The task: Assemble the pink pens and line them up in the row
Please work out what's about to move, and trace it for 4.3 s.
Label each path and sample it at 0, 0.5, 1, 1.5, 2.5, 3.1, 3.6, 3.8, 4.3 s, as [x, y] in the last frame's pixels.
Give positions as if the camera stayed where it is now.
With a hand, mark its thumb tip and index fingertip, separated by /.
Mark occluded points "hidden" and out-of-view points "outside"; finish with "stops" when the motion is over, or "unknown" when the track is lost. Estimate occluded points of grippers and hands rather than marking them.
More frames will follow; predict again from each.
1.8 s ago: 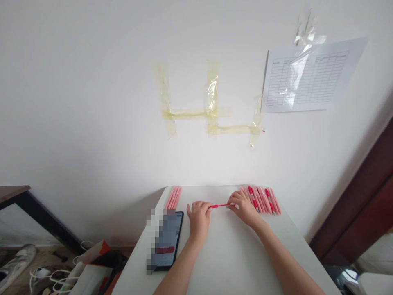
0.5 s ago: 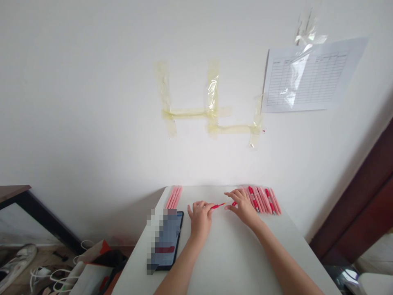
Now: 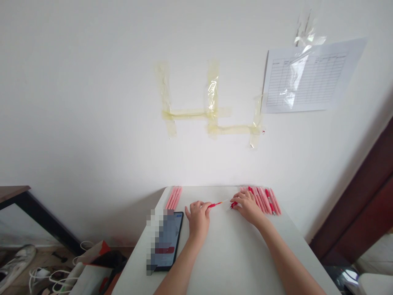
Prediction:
right hand: [236, 205]/[231, 203] [236, 201]/[233, 202] [236, 198]/[234, 199] [235, 199]/[232, 200] [230, 202]/[227, 203] [228, 204]/[224, 203] stops

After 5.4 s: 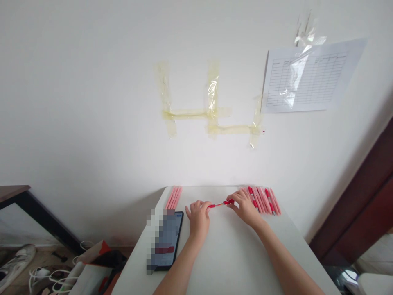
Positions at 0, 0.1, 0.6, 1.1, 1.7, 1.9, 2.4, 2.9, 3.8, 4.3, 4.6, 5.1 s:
red pen: [219, 204] [219, 205] [219, 204] [219, 204] [220, 203] [222, 203] [243, 200] [245, 201] [244, 202] [246, 199] [257, 193] [259, 191]
left hand: [206, 211]/[212, 206] [206, 211]/[212, 207] [206, 210]/[211, 205] [205, 210]/[211, 206] [204, 210]/[211, 205] [207, 209]/[213, 206] [215, 214]/[217, 208] [216, 218]/[218, 213] stops
right hand: [228, 204]/[226, 202] [228, 203]/[227, 204] [229, 204]/[226, 201] [228, 203]/[226, 203] [227, 202]/[227, 203] [228, 199]/[229, 200] [249, 185]/[246, 187] [254, 187]/[254, 194] [252, 186]/[253, 194] [247, 192]/[246, 188] [253, 188]/[254, 184] [261, 193]/[261, 194]

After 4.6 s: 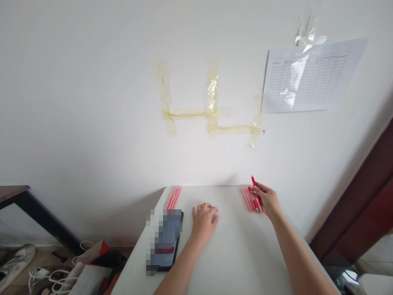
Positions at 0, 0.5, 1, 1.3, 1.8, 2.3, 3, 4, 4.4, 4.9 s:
red pen: [257, 193] [259, 191] [260, 193] [260, 193] [263, 200] stops
pink pen: [177, 197] [177, 197] [177, 197] [177, 197] [177, 197] [177, 197] [180, 192] [217, 207] [219, 213] [220, 211]
left hand: [216, 217]/[218, 212] [216, 217]/[218, 213] [216, 217]/[218, 213] [216, 217]/[218, 212] [216, 217]/[218, 212] [218, 222]/[220, 215] [178, 200]/[178, 198] [207, 210]/[207, 208] [215, 214]/[216, 216] [214, 215]/[216, 215]
right hand: [253, 188]/[254, 184] [261, 193]/[261, 194] [262, 195]/[260, 196] [261, 194]/[260, 195] [234, 201]/[228, 194] [227, 209]/[220, 204] [227, 210]/[221, 205] [226, 212]/[221, 197] [223, 212]/[219, 210] [227, 208]/[223, 209]

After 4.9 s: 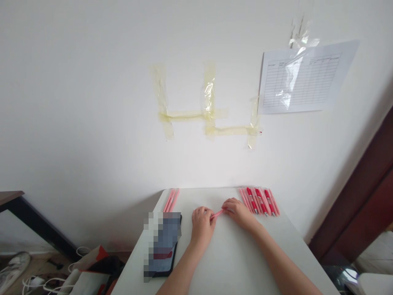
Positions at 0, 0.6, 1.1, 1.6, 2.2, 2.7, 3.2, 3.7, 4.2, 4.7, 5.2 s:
left hand: [212, 217]/[214, 217] [207, 214]/[209, 214] [207, 212]/[209, 214] [206, 215]/[210, 219] [206, 212]/[209, 213] stops
right hand: [225, 210]/[221, 211] [227, 208]/[224, 208] [226, 207]/[223, 205] [226, 206]/[224, 209] [228, 207]/[224, 203] [227, 208]/[224, 208] [228, 210]/[225, 208] [228, 209]/[226, 210] [229, 207]/[225, 209] [228, 207]/[225, 207] [229, 209]/[226, 210]

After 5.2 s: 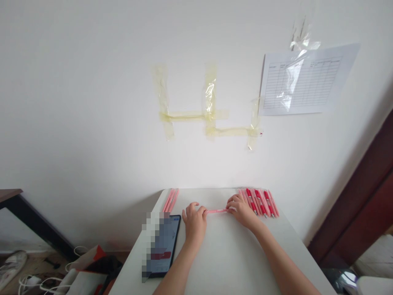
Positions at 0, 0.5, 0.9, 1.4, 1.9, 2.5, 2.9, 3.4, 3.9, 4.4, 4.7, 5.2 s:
pink pen: [217, 211] [217, 211] [217, 211] [218, 211] [218, 212] [218, 212] [218, 213] [221, 210] [225, 205] stops
pink pen barrel section: hidden hidden hidden hidden hidden hidden hidden [208, 211] [206, 208] [205, 207] [204, 207] [200, 208]
left hand: [204, 212]/[207, 212] [205, 214]/[207, 212] [204, 213]/[206, 213] [204, 212]/[206, 213] [204, 213]/[207, 213] [204, 213]/[206, 213] [204, 214]/[207, 213] [202, 212]/[205, 212] [200, 210]/[203, 209] [198, 210]/[201, 209] [196, 209]/[199, 209] [197, 210]/[196, 211]
right hand: [229, 209]/[226, 211] [228, 209]/[225, 211] [227, 209]/[224, 209] [228, 210]/[225, 210] [228, 210]/[226, 211] [228, 211]/[225, 212] [227, 211]/[225, 212] [230, 209]/[227, 209] [233, 205]/[230, 204] stops

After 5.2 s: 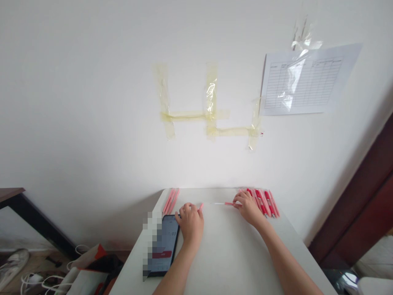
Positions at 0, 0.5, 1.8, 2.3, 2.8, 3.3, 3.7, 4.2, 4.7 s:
left hand: [197, 209]/[196, 210] [197, 211]/[194, 210] [207, 214]/[209, 210] [203, 212]/[205, 211] [200, 212]/[201, 211] [201, 213]/[201, 213] [202, 213]/[202, 212] [203, 214]/[203, 213] [200, 211]/[201, 212]

